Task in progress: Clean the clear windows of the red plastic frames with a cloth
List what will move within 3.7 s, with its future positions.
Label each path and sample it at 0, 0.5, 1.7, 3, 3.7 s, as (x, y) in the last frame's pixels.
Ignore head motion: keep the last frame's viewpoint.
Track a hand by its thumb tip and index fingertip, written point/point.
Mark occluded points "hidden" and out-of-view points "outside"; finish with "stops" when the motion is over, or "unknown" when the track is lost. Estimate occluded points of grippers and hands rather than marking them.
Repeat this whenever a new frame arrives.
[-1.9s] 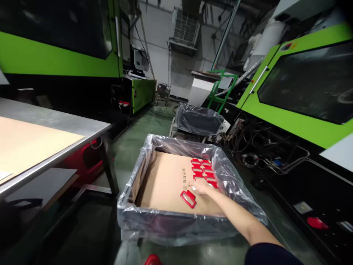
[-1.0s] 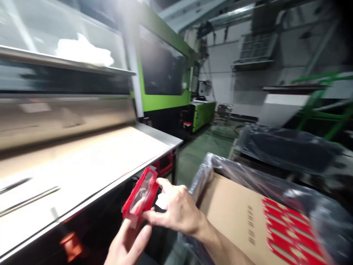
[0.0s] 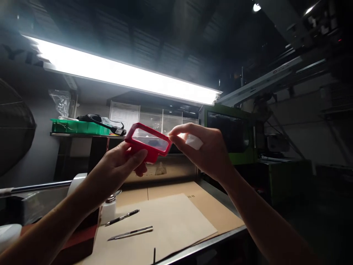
red plastic frame with clear window: (148, 143) (153, 141) (148, 145) (113, 138) (114, 139)
white cloth: (193, 142) (174, 123) (163, 124) (186, 147) (160, 150)
piece of clear protective film: (150, 139) (155, 139) (151, 141) (168, 147) (133, 142)
left hand: (150, 153)/(148, 155) (153, 150)/(153, 145) (148, 153)/(148, 153) (112, 145)/(115, 145) (109, 155)/(116, 147)
right hand: (173, 138)/(170, 139) (158, 121)/(147, 117) (150, 121)/(145, 126) (181, 152)/(179, 150) (134, 138)/(137, 143)

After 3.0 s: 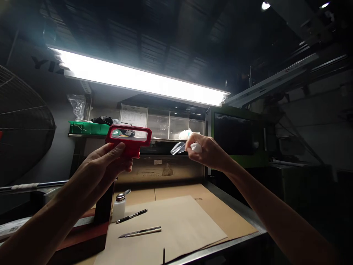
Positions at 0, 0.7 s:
white cloth: (196, 148) (173, 150)
piece of clear protective film: (179, 148) (148, 143)
left hand: (128, 146)/(130, 145) (124, 155)/(131, 148)
right hand: (191, 153)/(189, 151) (149, 139)/(151, 144)

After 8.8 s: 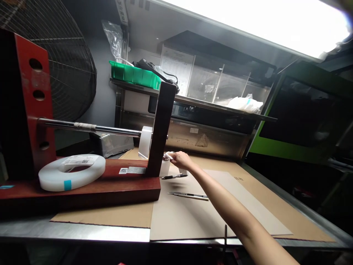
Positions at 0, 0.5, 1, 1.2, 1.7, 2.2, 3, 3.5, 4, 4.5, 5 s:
white cloth: (170, 157) (170, 157) (204, 148) outside hidden hidden hidden hidden hidden hidden hidden
right hand: (171, 160)/(168, 160) (171, 160)/(168, 160) (204, 143)/(194, 133) outside unknown

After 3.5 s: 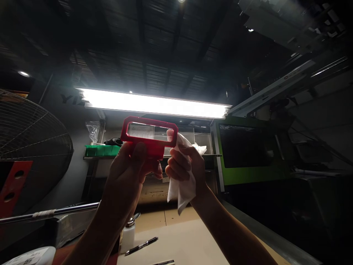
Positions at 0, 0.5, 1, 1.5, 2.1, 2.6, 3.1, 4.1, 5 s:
red plastic frame with clear window: (148, 135) (145, 135) (147, 136) (149, 137) (149, 138) (144, 139) (143, 141) outside outside
white cloth: (183, 178) (183, 173) (182, 177) (183, 181) (182, 182) (190, 156) (186, 158) (133, 244) (112, 252)
left hand: (146, 143)/(151, 148) (143, 142)/(149, 149) (144, 144)/(151, 148) (145, 145)/(151, 150) (147, 147)/(153, 152) (141, 145)/(146, 153) (141, 150)/(145, 156) outside (74, 243)/(70, 259)
right hand: (178, 148)/(167, 135) (184, 147)/(186, 155) (177, 149)/(172, 147) (182, 149)/(186, 155) (182, 148)/(187, 153) (185, 148)/(186, 161) (180, 164)/(168, 156) (125, 237)/(121, 235) (101, 236)/(104, 237)

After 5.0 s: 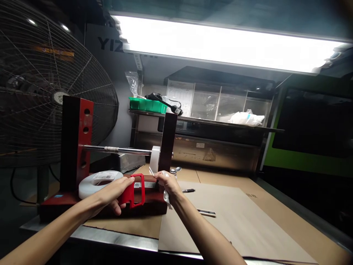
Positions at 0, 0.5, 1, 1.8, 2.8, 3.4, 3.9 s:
red plastic frame with clear window: (134, 191) (147, 190) (151, 187) (151, 186) (149, 187) stops
white cloth: (167, 191) (169, 201) (172, 214) (171, 213) hidden (192, 184) (174, 180)
utility knife: (204, 213) (204, 213) (204, 213) (204, 213) (204, 213) (193, 186) (176, 173)
left hand: (137, 175)/(134, 184) (156, 174)/(152, 184) (163, 182)/(156, 181) (162, 184)/(155, 182) stops

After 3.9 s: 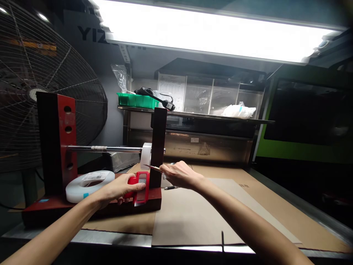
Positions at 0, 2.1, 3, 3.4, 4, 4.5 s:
red plastic frame with clear window: (139, 188) (145, 201) (132, 188) (133, 184) (143, 185) (143, 185)
white cloth: (165, 177) (180, 189) (166, 186) (161, 184) (165, 210) (165, 209)
utility knife: (163, 171) (204, 212) stops
left hand: (149, 183)/(145, 182) (145, 186)/(140, 199) (126, 178)/(128, 178) (128, 174)/(130, 175) (141, 171)/(137, 177) (146, 175)/(137, 175)
right hand: (167, 173)/(166, 174) (160, 186)/(161, 192) (150, 174)/(152, 182) (147, 172)/(149, 176) (146, 196)/(152, 201) (148, 198)/(154, 202)

